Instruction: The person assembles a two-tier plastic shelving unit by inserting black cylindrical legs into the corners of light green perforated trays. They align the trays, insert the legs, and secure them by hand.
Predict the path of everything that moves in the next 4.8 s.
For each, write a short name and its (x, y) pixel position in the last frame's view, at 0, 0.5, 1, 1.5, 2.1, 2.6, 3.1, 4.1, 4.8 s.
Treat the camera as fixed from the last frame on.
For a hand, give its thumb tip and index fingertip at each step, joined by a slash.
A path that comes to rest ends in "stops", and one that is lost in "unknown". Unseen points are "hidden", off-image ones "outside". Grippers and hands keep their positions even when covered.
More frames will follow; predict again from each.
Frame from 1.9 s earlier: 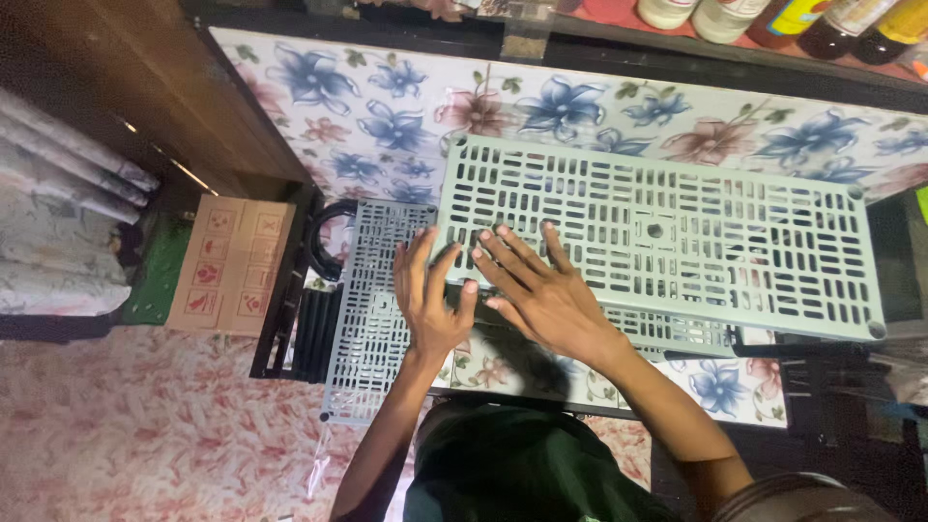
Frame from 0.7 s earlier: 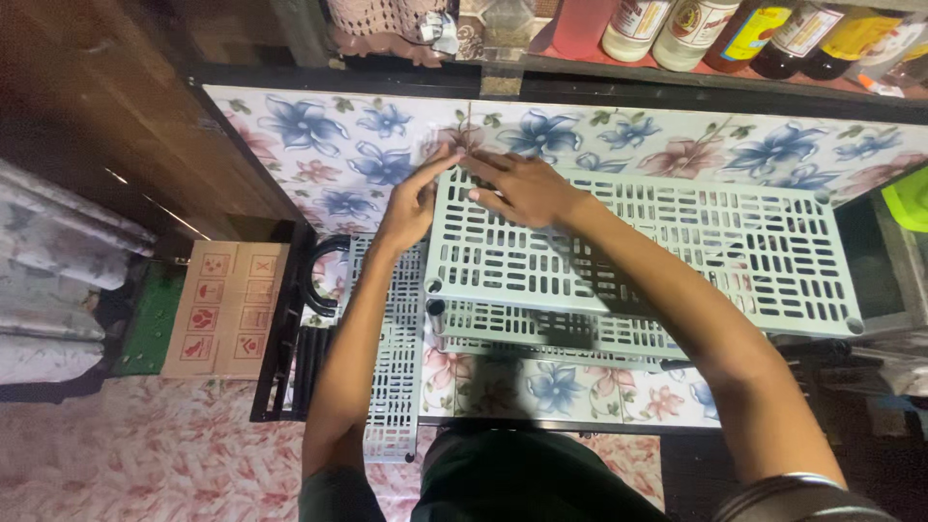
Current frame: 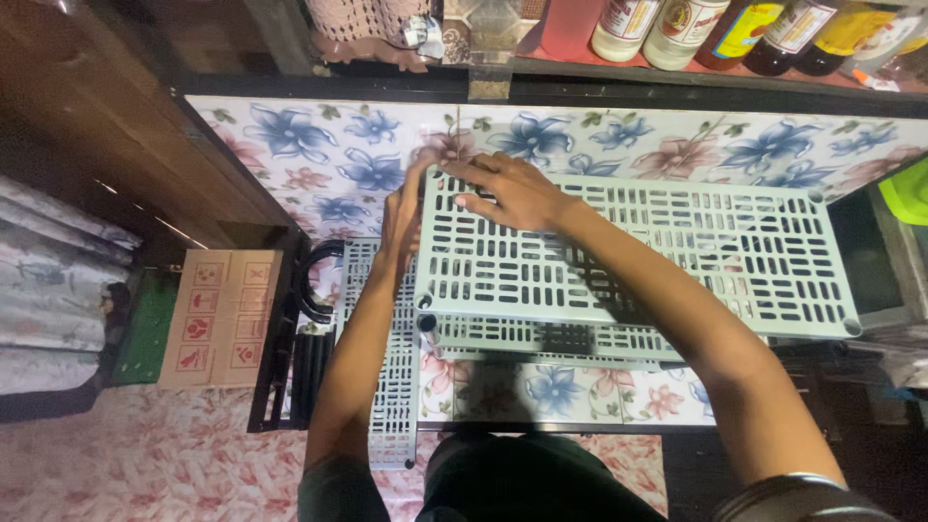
left hand: (442, 191)/(427, 149) (436, 191)/(431, 143) (437, 194)/(437, 151) (440, 193)/(436, 148) (438, 211)/(436, 146) (440, 223)/(436, 157) (430, 229)/(432, 171) (428, 203)/(428, 187) (476, 201)/(450, 163)
right hand: (461, 203)/(447, 167) (459, 197)/(446, 159) (461, 197)/(448, 159) (461, 196)/(448, 157) (459, 196)/(445, 159) (456, 202)/(440, 165) (456, 210)/(444, 172) (453, 206)/(442, 170) (495, 213)/(487, 169)

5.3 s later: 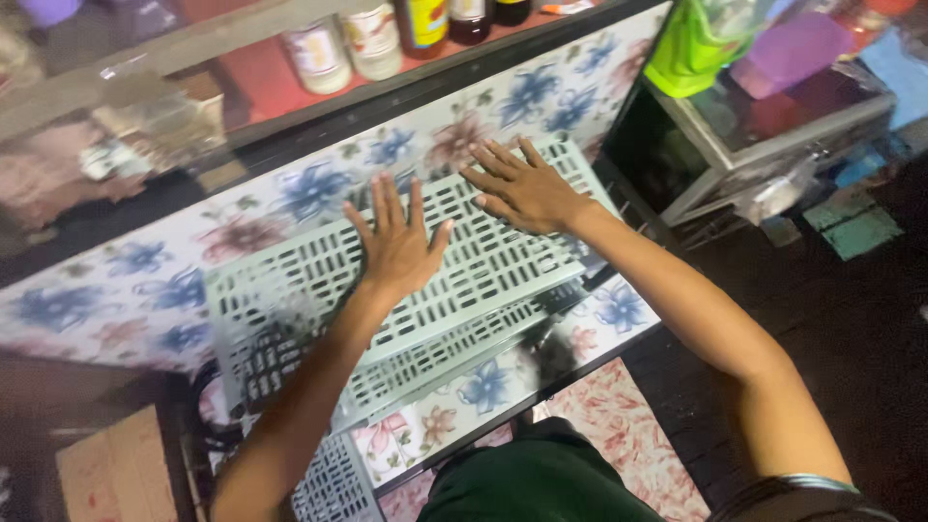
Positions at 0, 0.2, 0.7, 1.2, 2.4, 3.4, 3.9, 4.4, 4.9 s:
light green perforated tray: (413, 276) (407, 275) (425, 265) (427, 262) (433, 256) (421, 271) (426, 272) (426, 265) (428, 263)
left hand: (448, 225)/(410, 181) (511, 205)/(473, 155) (561, 187)/(535, 129) (570, 182)/(553, 125) (573, 179)/(552, 120) (570, 181)/(548, 122) (569, 181)/(546, 126) (570, 179)/(549, 123) (574, 178)/(555, 123)
right hand: (481, 205)/(464, 168) (521, 185)/(504, 149) (571, 155)/(553, 124) (555, 176)/(556, 136) (562, 159)/(559, 127) (568, 154)/(565, 124) (569, 160)/(567, 126) (564, 160)/(566, 123) (567, 158)/(567, 116)

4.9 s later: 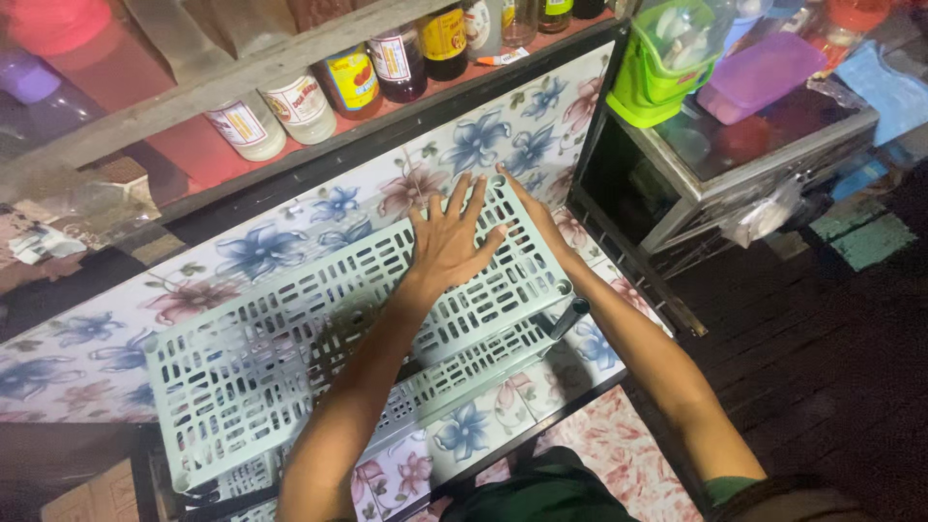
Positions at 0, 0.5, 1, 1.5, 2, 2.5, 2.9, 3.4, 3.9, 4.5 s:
light green perforated tray: (362, 322) (360, 323) (367, 315) (372, 314) (378, 315) (375, 313) (368, 302) (369, 300) (366, 305) (370, 310)
left hand: (503, 231)/(481, 178) (505, 231)/(489, 180) (504, 244)/(489, 196) (385, 279)/(334, 228) (285, 366)/(221, 302) (293, 362)/(221, 302) (287, 348)/(211, 305) (283, 348)/(214, 307) (360, 307)/(330, 258) (350, 326)/(294, 275)
right hand: (500, 208)/(499, 167) (504, 227)/(507, 180) (486, 210)/(484, 172) (463, 246)/(463, 196) (466, 249)/(462, 192) (461, 248)/(460, 191) (456, 242)/(463, 192) (457, 239)/(464, 188) (363, 303)/(342, 253) (408, 267)/(398, 229)

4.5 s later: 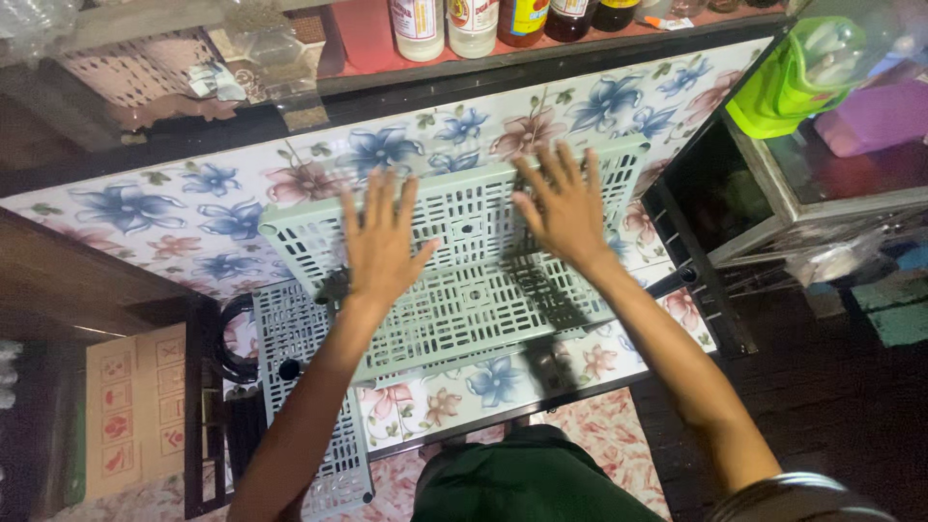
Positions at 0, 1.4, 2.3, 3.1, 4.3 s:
light green perforated tray: (467, 228) (467, 227) (466, 229) (468, 222) (280, 261)
left hand: (442, 238)/(408, 173) (316, 252)/(268, 258) (295, 229)/(272, 208) (510, 219)/(464, 169) (257, 282)/(140, 187)
right hand: (515, 197)/(517, 157) (637, 200)/(636, 177) (634, 230)/(617, 217) (514, 266)/(485, 258) (399, 344)/(389, 289)

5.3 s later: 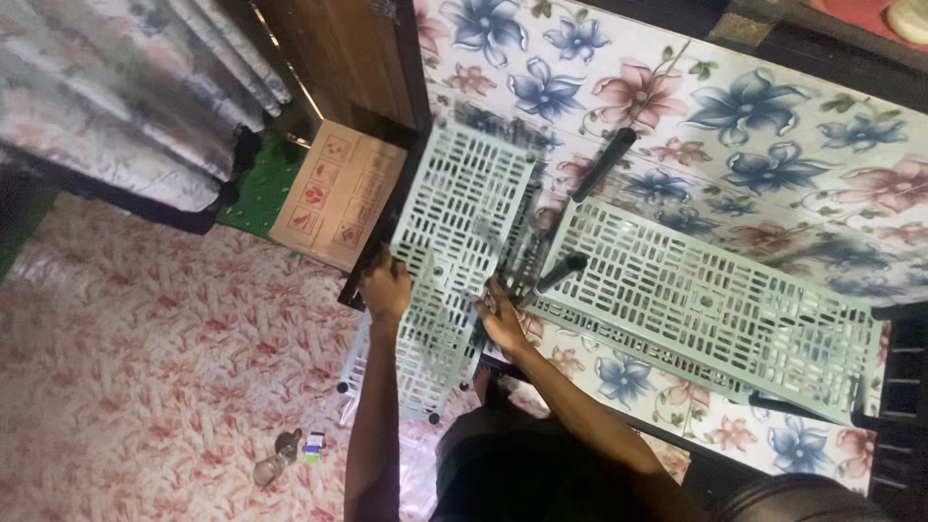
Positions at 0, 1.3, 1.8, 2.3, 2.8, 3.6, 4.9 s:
light green perforated tray: (452, 254) (470, 240) outside stops
black cylindrical leg: (795, 410) (795, 410) (795, 410) (795, 410) (795, 410) (795, 410) (805, 375)
left hand: (402, 263)/(388, 244) (459, 265)/(443, 243) (594, 330)/(597, 289) (600, 322)/(596, 274) (619, 320)/(613, 273) (790, 409)/(809, 365) (910, 446)/(927, 412)
right hand: (472, 296)/(492, 270) (478, 292)/(495, 269) (570, 321)/(596, 282) (594, 326)/(614, 285) (785, 388)/(806, 358) (813, 392)/(825, 374) outside

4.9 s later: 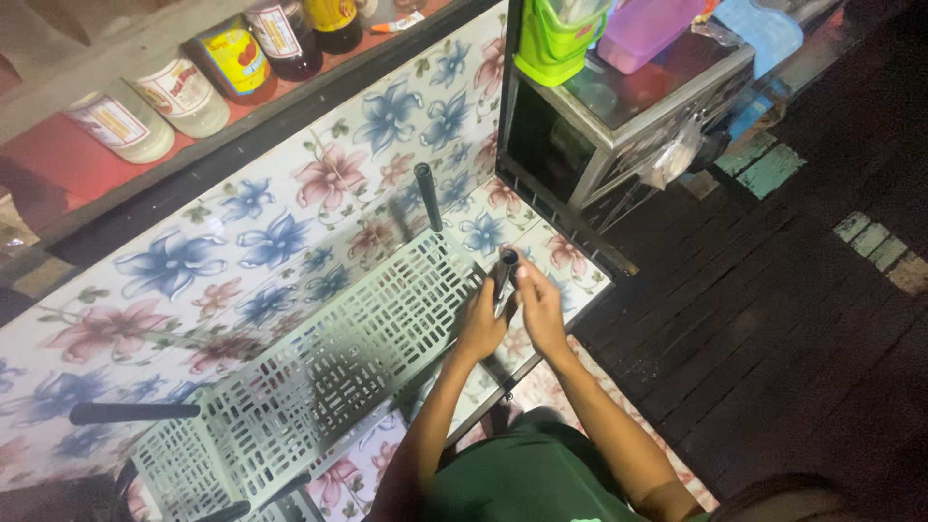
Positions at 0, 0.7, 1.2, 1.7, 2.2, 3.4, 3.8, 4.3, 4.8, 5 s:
left hand: (515, 296)/(499, 268) (500, 301)/(497, 286) (504, 302)/(497, 291) (503, 303)/(496, 293) (503, 303)/(499, 287) (495, 304)/(493, 289) (502, 303)/(493, 299) (499, 304)/(494, 287) stops
right hand: (520, 270)/(509, 251) (502, 278)/(516, 255) (503, 277)/(516, 249) (504, 277)/(509, 247) (500, 279)/(509, 245) (500, 274)/(504, 246) (489, 278)/(500, 248) (503, 273)/(507, 237) (489, 278)/(498, 250) (498, 276)/(508, 237)

